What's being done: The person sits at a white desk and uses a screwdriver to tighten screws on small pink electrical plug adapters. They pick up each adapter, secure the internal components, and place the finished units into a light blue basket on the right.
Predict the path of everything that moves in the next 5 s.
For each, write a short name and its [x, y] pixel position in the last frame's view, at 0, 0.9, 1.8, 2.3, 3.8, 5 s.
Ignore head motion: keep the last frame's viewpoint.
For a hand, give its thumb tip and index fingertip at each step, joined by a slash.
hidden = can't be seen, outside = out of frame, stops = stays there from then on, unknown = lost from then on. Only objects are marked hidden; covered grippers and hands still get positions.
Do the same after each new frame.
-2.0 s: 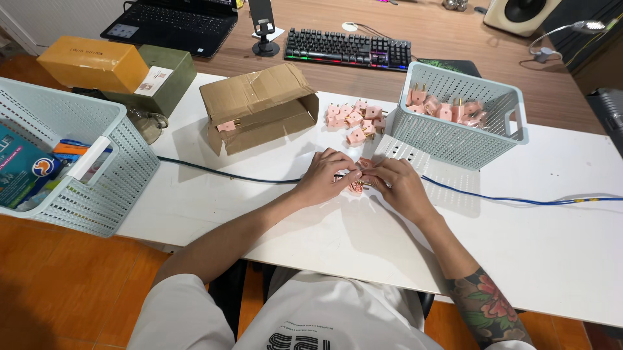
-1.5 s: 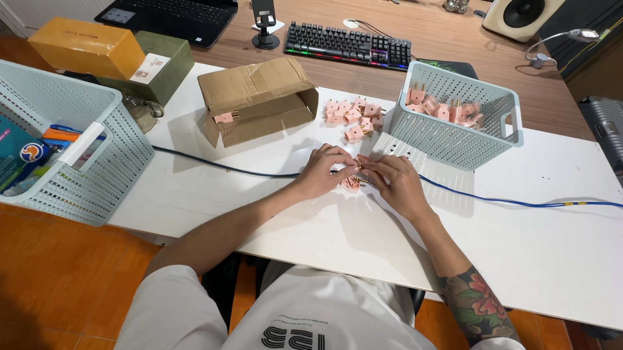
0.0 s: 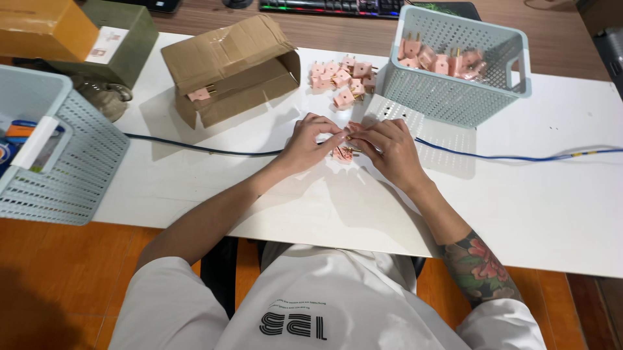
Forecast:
left hand: [342, 138]/[344, 138] [341, 154]/[338, 151] [343, 151]/[340, 148] [343, 150]/[340, 148] [335, 148]/[343, 139] [336, 149]/[341, 148]
right hand: [353, 140]/[353, 136] [358, 156]/[362, 153] [351, 156]/[354, 151] [350, 154]/[353, 150] [354, 154]/[354, 152] [355, 154]/[356, 154]

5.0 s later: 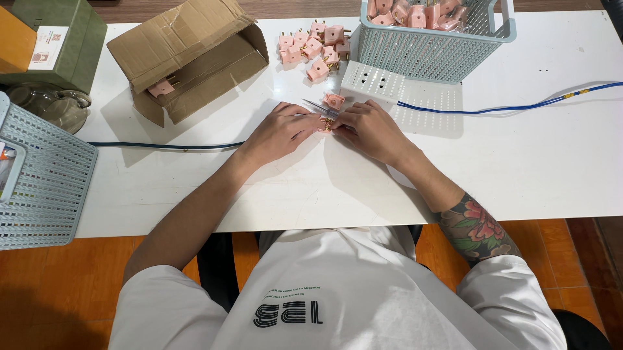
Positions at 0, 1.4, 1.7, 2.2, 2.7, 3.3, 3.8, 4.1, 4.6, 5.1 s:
clear-handled screwdriver: [328, 112] [344, 102] [341, 106] [331, 107] [336, 106] [336, 106] [329, 109] [331, 108] [334, 108] [335, 111]
right hand: [335, 130]/[336, 130] [357, 94]/[349, 82] [352, 98]/[343, 83] [339, 101]/[335, 85] [346, 98]/[342, 81] [342, 101]/[348, 73] [331, 104]/[323, 90] [338, 101]/[324, 88] [334, 102]/[328, 86] [334, 103]/[331, 87]

